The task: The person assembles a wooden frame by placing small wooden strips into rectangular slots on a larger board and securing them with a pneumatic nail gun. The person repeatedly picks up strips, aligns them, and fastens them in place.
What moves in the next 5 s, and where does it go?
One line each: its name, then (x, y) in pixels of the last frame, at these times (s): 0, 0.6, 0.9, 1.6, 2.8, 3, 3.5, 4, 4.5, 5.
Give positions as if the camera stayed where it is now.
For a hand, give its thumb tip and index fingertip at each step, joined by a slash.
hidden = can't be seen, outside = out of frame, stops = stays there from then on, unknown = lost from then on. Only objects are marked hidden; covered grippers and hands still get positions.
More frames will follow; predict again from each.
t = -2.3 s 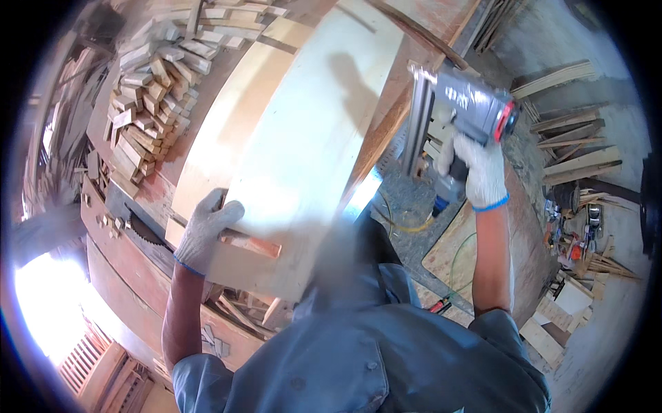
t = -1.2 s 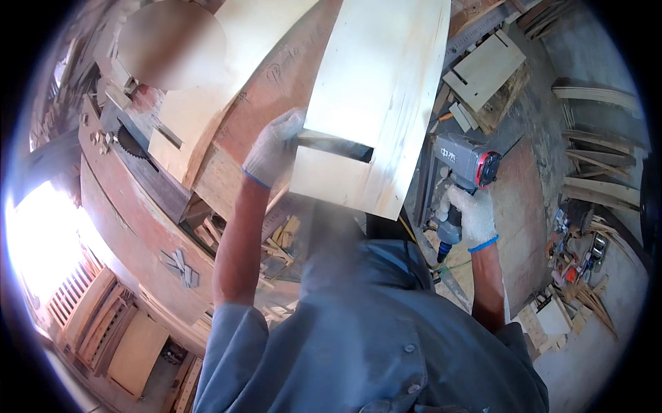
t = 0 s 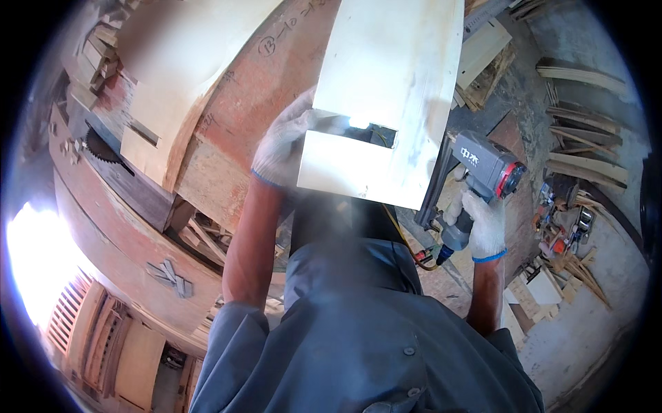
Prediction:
grey pneumatic nail gun: (479, 170) (486, 169) (497, 159) (502, 170) (511, 159) (504, 152) (489, 141) (491, 134) (478, 122) (474, 121)
curved slotted plywood panel: (385, 88) (398, 88) (413, 85) (411, 87) (409, 87) (408, 86) (416, 77) (431, 71) (425, 62) (425, 63)
left hand: (314, 110)/(336, 88) (333, 94)/(348, 100) (347, 84)/(363, 90) (354, 102)/(362, 81) (350, 97)/(362, 78) (348, 99)/(361, 79) (359, 99)/(373, 80) (375, 101)/(387, 80) (371, 98)/(385, 80) (368, 94)/(378, 90)
right hand: (463, 194)/(460, 174) (469, 189)/(465, 172) (482, 179)/(475, 160) (490, 187)/(484, 169) (502, 192)/(496, 165) (499, 193)/(490, 162) (486, 196)/(469, 157) (491, 191)/(477, 144) (480, 173)/(462, 140) (472, 161)/(459, 139)

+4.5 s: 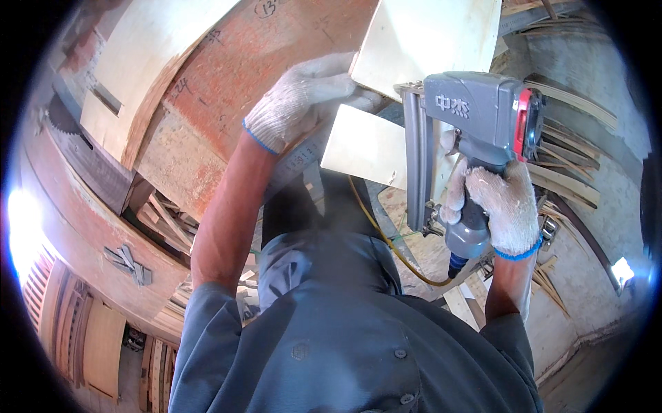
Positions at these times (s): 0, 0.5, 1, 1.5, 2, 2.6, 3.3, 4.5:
grey pneumatic nail gun: (471, 124) (467, 123) (460, 120) (464, 117) (505, 154) (502, 217) (456, 225) (461, 218)
curved slotted plywood panel: (426, 52) (425, 53) (419, 53) (418, 52) (410, 81) (411, 92) (404, 117) (399, 112)
left hand: (357, 81)/(373, 64) (353, 75)/(363, 73) (330, 58)/(343, 61) (376, 70)/(366, 70) (381, 72)/(372, 70) (384, 76)/(376, 76) (374, 73)/(366, 75) (370, 73)/(361, 77)
right hand: (466, 177)/(450, 140) (459, 164)/(447, 138) (455, 161)/(437, 136) (460, 157)/(444, 142) (495, 191)/(482, 161) (480, 248)/(485, 219) (438, 277)/(442, 253) (449, 264)/(453, 236)

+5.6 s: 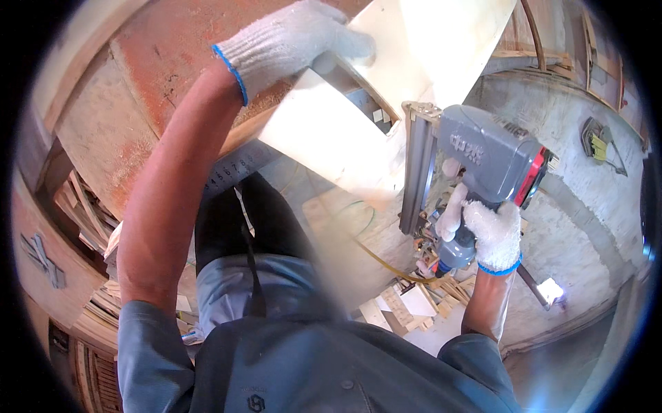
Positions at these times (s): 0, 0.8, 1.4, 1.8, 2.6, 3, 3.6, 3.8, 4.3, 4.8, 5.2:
grey pneumatic nail gun: (478, 162) (440, 170) (469, 162) (465, 152) (454, 137) (456, 117) (452, 121) (451, 123) (484, 110) (466, 120) (459, 127)
curved slotted plywood panel: (419, 57) (409, 57) (416, 59) (419, 62) (435, 43) (432, 33) (438, 24) (436, 22) (438, 36) (441, 3) (441, 3)
left hand: (379, 47)/(355, 58) (310, 34)/(303, 67) (335, 48)/(316, 57) (346, 64)/(326, 73) (310, 126)/(290, 125) (329, 114)/(319, 68) (313, 95)/(307, 58) (306, 90)/(305, 60) (326, 108)/(315, 102) (230, 17)/(221, 23) unknown
right hand: (463, 210)/(453, 168) (420, 214)/(421, 210) (452, 208)/(444, 172) (453, 201)/(443, 170) (441, 195)/(432, 160) (445, 176)/(433, 140) (437, 180)/(429, 150) (433, 180)/(427, 152) (479, 148)/(462, 126) (456, 153)/(451, 140) (443, 155)/(442, 146)

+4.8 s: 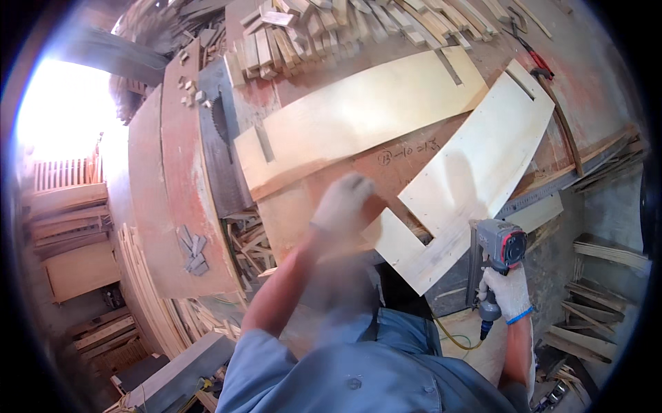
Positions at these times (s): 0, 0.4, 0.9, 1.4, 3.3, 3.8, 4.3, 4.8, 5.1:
grey pneumatic nail gun: (496, 248) (493, 253) (494, 256) (491, 261) (463, 301) (457, 302) (460, 314) (462, 318) (462, 322)
curved slotted plywood panel: (476, 170) (476, 170) (476, 170) (476, 170) (476, 170) (476, 170) (445, 208) stops
short wooden block: hidden hidden (265, 47) (263, 43) (371, 210) (388, 219) (405, 229) stops
left hand: (366, 187)/(362, 186) (296, 74)/(285, 78) (276, 70)/(272, 52) (284, 59)/(278, 40) (363, 211)/(371, 197) (376, 226)/(382, 208) (389, 226)/(388, 213) stops
right hand: (487, 272)/(487, 263) (479, 274)/(481, 268) (475, 277)/(479, 266) (472, 276)/(475, 276) (443, 314)/(444, 310) (436, 313)/(438, 310) (434, 327)/(441, 322) (430, 335)/(441, 325) (432, 340)/(445, 332)

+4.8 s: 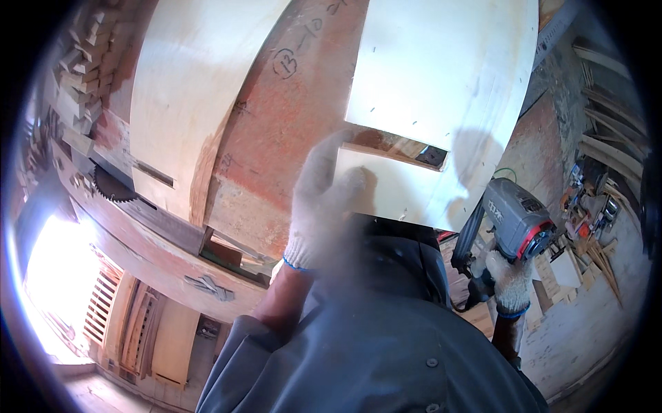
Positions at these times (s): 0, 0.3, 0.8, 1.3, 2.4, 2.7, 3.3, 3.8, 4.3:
grey pneumatic nail gun: (514, 222) (515, 224) (526, 228) (533, 240) (477, 279) (483, 259) (490, 256) (478, 250) (471, 255)
curved slotted plywood panel: (440, 85) (439, 84) (444, 80) (444, 83) (439, 85) (440, 77) (466, 93) (465, 80) outside
short wooden block: (388, 156) (390, 157) (390, 157) (391, 159) (391, 161) (394, 157) (428, 166) (432, 162) (434, 167)
left hand: (356, 169)/(347, 137) (359, 170)/(349, 137) (363, 172)/(351, 138) (362, 174)/(351, 140) (359, 179)/(349, 144) (359, 174)/(355, 148) (399, 187)/(384, 168) (398, 182)/(386, 169) (344, 176)/(353, 168)
right hand: (482, 258)/(491, 238) (487, 260)/(499, 241) (504, 257)/(509, 247) (502, 273)/(500, 263) (453, 309)/(459, 292) (448, 302)/(455, 282) (449, 302)/(460, 279) (443, 296)/(453, 271) (438, 296)/(444, 275)

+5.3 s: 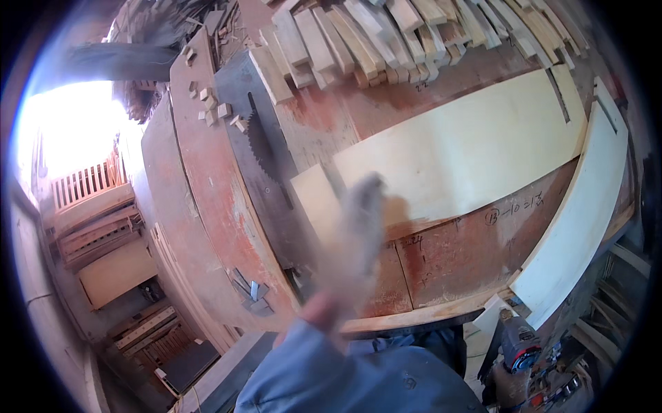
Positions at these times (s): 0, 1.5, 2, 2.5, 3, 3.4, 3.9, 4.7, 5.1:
grey pneumatic nail gun: (516, 343) (501, 341) (503, 339) (501, 340) (512, 332) (521, 330) (543, 354) (527, 347) (524, 349)
long wooden strip: (339, 43) (380, 89) (379, 97) (442, 196) (391, 211) (407, 241) (444, 283) (444, 279) (450, 274)
short wooden strip: hidden (345, 110) (352, 129) (331, 134) (343, 131) stops
left hand: (380, 202)/(378, 185) (349, 77)/(349, 58) (382, 104)/(378, 97) (416, 190)/(437, 170) (389, 253)/(390, 226) (392, 275)/(383, 247) (418, 278)/(420, 267) (425, 259)/(430, 254) (435, 261)/(439, 249)
right hand: (496, 368)/(498, 366) (477, 363)/(489, 349) (479, 361)/(489, 349) (476, 361)/(490, 347) (490, 357)/(487, 364) (500, 355)/(501, 347) (522, 366)/(524, 363) (517, 359)/(517, 348) (514, 360)/(512, 347)

